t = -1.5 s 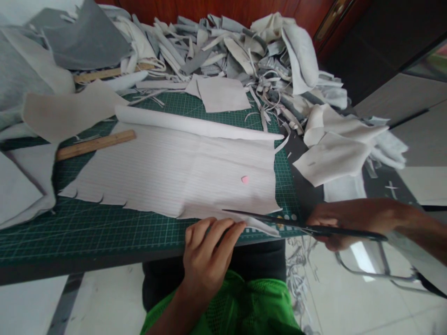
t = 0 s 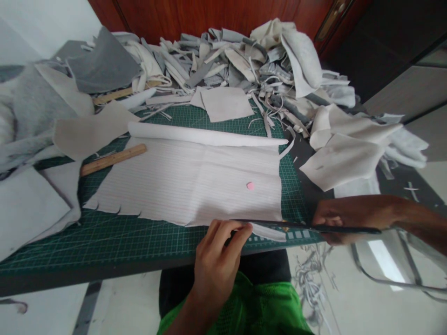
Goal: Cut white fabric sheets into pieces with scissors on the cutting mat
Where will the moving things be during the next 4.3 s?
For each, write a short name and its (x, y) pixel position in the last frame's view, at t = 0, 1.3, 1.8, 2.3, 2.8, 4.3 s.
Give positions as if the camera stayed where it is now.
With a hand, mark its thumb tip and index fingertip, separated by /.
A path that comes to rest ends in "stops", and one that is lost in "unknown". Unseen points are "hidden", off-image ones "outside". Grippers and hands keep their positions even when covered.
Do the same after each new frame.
white fabric sheet with rolled edge: (199, 177) (177, 125) (179, 127) (178, 128) (177, 131) (177, 133)
left hand: (238, 232)/(254, 228) (202, 173)/(207, 169) (200, 172)/(208, 171) (203, 171)/(207, 174) (199, 174)/(211, 171) (218, 199)/(231, 188)

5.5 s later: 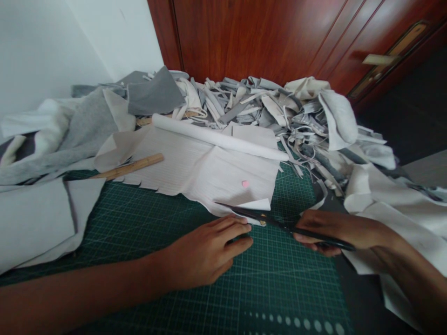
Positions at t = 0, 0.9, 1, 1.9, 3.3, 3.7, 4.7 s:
black scissors: (281, 224) (280, 224) (280, 224) (281, 227) (268, 227) stops
left hand: (233, 254)/(253, 245) (233, 252)/(253, 245) (234, 253)/(253, 244) (240, 257)/(251, 245) (238, 262)/(253, 245) (239, 261)/(252, 246) (237, 257)/(252, 245)
right hand: (297, 238)/(312, 249) (294, 240)/(315, 250) (294, 242)/(316, 249) (301, 237)/(323, 250) (281, 251)/(304, 254) (278, 240)/(299, 251) (278, 237)/(301, 252)

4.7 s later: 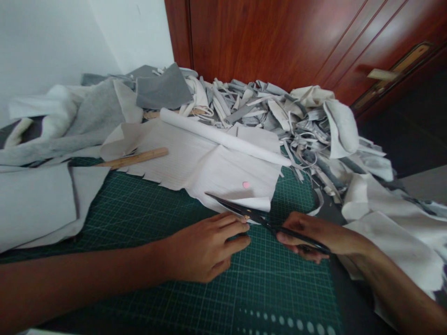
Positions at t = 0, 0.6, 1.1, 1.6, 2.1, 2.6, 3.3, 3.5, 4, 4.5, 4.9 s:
right hand: (277, 237)/(298, 254) (278, 242)/(298, 253) (276, 244)/(294, 253) (278, 247)/(295, 250) (278, 244)/(294, 250) (275, 244)/(295, 247) (276, 249)/(294, 247) (278, 253)/(295, 247) (278, 252)/(302, 260) (281, 249)/(301, 257) (263, 236)/(286, 253)

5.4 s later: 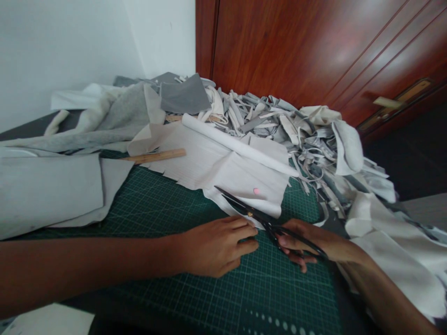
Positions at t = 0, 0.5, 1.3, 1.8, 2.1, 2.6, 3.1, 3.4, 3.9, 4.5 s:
right hand: (279, 244)/(288, 256) (275, 239)/(288, 256) (274, 241)/(288, 255) (273, 242)/(289, 256) (274, 243)/(290, 258) (272, 242)/(291, 258) (271, 242)/(290, 257) (273, 236)/(293, 252) (271, 238)/(293, 251) (278, 239)/(294, 252)

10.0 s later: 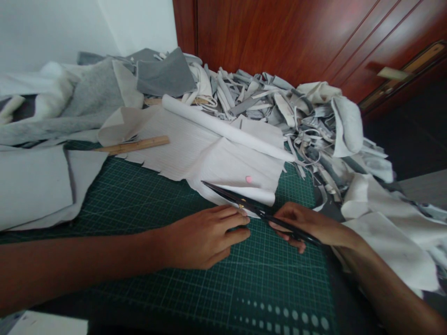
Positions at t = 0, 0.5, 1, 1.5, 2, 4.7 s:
black scissors: (261, 213) (258, 213) (258, 212) (258, 212) (257, 211) (252, 208)
right hand: (269, 227)/(288, 241) (266, 227)/(286, 242) (266, 228)/(285, 242) (266, 225)/(284, 242) (266, 223)/(284, 240) (267, 218)/(272, 238)

